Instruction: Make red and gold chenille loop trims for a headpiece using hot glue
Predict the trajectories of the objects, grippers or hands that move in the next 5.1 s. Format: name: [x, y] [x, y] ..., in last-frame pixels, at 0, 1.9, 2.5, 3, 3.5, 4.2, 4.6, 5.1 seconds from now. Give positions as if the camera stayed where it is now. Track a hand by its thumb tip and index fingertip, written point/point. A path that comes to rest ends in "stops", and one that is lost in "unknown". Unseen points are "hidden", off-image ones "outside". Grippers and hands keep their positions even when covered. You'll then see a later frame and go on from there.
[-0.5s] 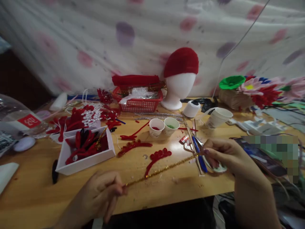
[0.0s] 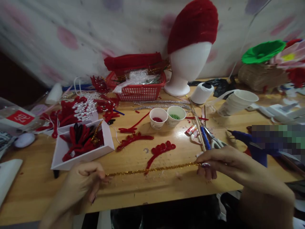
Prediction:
gold tinsel pipe cleaner: [152, 170] [151, 138] [147, 147] [147, 146] [146, 151] [139, 140] [151, 136] [151, 138]
red looped chenille trim: [161, 151] [161, 151] [167, 152] [167, 156] [163, 166] [168, 173] stops
left hand: [109, 167]/[102, 184] [124, 170]/[124, 154] [150, 154]/[154, 157] [151, 160]/[154, 163] [164, 162]/[168, 162] [167, 170]/[170, 173] [167, 169]/[171, 170] [169, 170]/[173, 171]
right hand: [203, 163]/[196, 167] [186, 145]/[181, 143] [183, 149]/[176, 148] [180, 152]/[178, 158] [174, 160]/[172, 166] [170, 161]/[175, 169] [169, 161]/[174, 165] [169, 163]/[173, 167]

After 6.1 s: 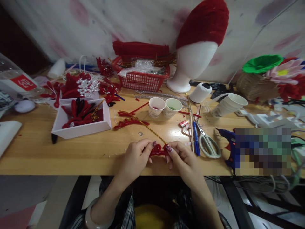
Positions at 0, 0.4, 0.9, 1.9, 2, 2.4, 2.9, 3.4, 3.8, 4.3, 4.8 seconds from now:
gold tinsel pipe cleaner: [147, 127] [147, 125] [142, 126] [177, 131] [176, 132] [173, 134] [168, 135] [171, 137] [174, 137] [169, 137] [169, 136]
red looped chenille trim: [159, 151] [153, 150] [166, 152] [186, 153] [186, 153] [188, 155] [186, 163] [192, 159] [193, 156] [190, 157] [188, 157]
left hand: [154, 141]/[155, 153] [139, 136]/[135, 147] [165, 144]/[169, 146] [183, 132]/[186, 136] [184, 134]/[188, 137] [182, 138]/[184, 135] [180, 138]/[179, 138] [182, 140]/[185, 141] [183, 139]/[180, 140] [180, 141]/[178, 145] [180, 140]/[178, 143]
right hand: [167, 146]/[165, 153] [169, 144]/[166, 150] [170, 149]/[168, 150] [187, 139]/[177, 140] [185, 141]/[177, 142] [188, 143]/[181, 145] [216, 144]/[205, 153] [188, 155]/[191, 140] [190, 154]/[198, 141] [188, 156]/[188, 149] [187, 155]/[185, 150]

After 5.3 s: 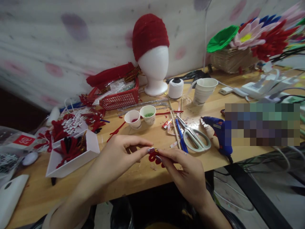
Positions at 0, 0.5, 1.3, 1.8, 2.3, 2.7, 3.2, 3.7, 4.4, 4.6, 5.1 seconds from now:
gold tinsel pipe cleaner: [139, 147] [144, 141] [154, 140] [156, 139] [158, 181] [149, 176] [134, 176] [125, 183] [129, 195] [128, 205] [123, 195]
red looped chenille trim: [158, 160] [163, 157] [163, 157] [163, 157] [162, 154] [155, 156] [143, 158] [143, 158] [143, 160] [143, 163] [137, 169]
left hand: [150, 148]/[154, 148] [151, 145]/[151, 135] [149, 144]/[154, 136] [153, 145]/[156, 147] [153, 145]/[158, 143] [144, 145]/[149, 147] [134, 146]/[138, 149] [133, 147]/[137, 145] [137, 145]/[143, 153] [137, 143]/[142, 150] [140, 143]/[142, 151]
right hand: [160, 158]/[155, 153] [163, 153]/[159, 149] [164, 153]/[162, 149] [164, 150]/[164, 147] [163, 148]/[163, 144] [155, 149]/[153, 146] [141, 152]/[143, 151] [142, 151]/[142, 149] [143, 152]/[143, 150] [144, 154]/[143, 151] [141, 153]/[143, 153]

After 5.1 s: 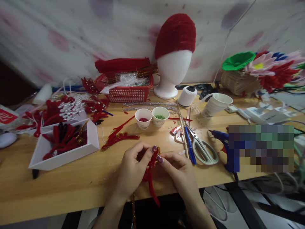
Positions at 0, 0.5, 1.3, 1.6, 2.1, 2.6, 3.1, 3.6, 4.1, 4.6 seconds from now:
gold tinsel pipe cleaner: [133, 204] [129, 205] [132, 191] [134, 187] [133, 184] [132, 186] [130, 183] [120, 182] [118, 175] [161, 140]
red looped chenille trim: [150, 175] [147, 179] [141, 172] [144, 167] [148, 166] [149, 167] [152, 164] [151, 165] [152, 165] [157, 160]
left hand: [155, 146]/[155, 155] [155, 152]/[156, 161] [150, 146]/[150, 157] [151, 144]/[151, 156] [150, 142]/[153, 152] [151, 145]/[153, 150] [149, 148]/[153, 148] [144, 146]/[149, 147] [146, 138]/[153, 140] [153, 136]/[161, 140]
right hand: [157, 157]/[157, 158] [160, 162]/[160, 161] [152, 154]/[151, 154] [150, 152]/[152, 155] [154, 153]/[155, 157] [156, 154]/[158, 157] [158, 151]/[159, 155] [158, 152]/[159, 155] [161, 150]/[161, 153] [167, 147]/[168, 151]

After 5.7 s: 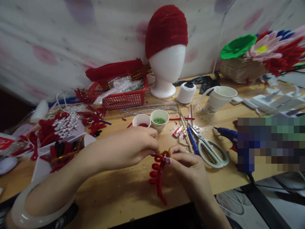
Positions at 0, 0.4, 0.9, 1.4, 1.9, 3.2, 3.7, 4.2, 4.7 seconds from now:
gold tinsel pipe cleaner: [164, 153] [165, 153] [166, 152] [165, 152] [163, 151] [155, 157] [152, 158] [154, 156] [96, 164]
red looped chenille trim: [158, 174] [158, 174] [158, 175] [161, 175] [159, 176] [166, 176] [166, 179] [168, 175] [165, 169]
left hand: [155, 146]/[158, 160] [156, 147]/[160, 158] [159, 148]/[164, 156] [160, 146]/[168, 149] [158, 148]/[169, 151] [153, 151]/[167, 150] [152, 150]/[167, 152] [152, 152]/[168, 150] [163, 151]/[164, 156]
right hand: [164, 158]/[164, 162] [165, 159]/[164, 162] [165, 158]/[165, 160] [166, 159]/[167, 162] [161, 162]/[162, 161] [163, 158]/[160, 158] [162, 162]/[160, 160] [165, 159]/[165, 155] [164, 162]/[166, 155]

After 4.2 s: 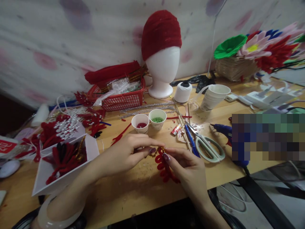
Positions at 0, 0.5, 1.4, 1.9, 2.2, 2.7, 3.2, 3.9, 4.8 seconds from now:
gold tinsel pipe cleaner: [152, 153] [97, 161] [146, 147] [141, 150] [136, 152] [143, 151] [172, 148] [172, 151] [164, 155]
red looped chenille trim: [166, 169] [163, 164] [162, 164] [165, 163] [165, 164] [170, 164] [177, 168] [178, 170] [177, 172]
left hand: [150, 148]/[165, 147] [161, 147]/[162, 152] [158, 145]/[160, 153] [152, 153]/[155, 150] [149, 147]/[155, 151] [152, 147]/[159, 151] [160, 151]/[164, 156] [163, 150]/[171, 160] [155, 150]/[175, 147]
right hand: [163, 155]/[163, 151] [162, 158]/[164, 151] [162, 161]/[161, 153] [164, 156]/[163, 151] [164, 156]/[164, 150] [169, 157]/[167, 154] [176, 160]/[173, 156] [177, 161]/[173, 159] [174, 160]/[171, 158]

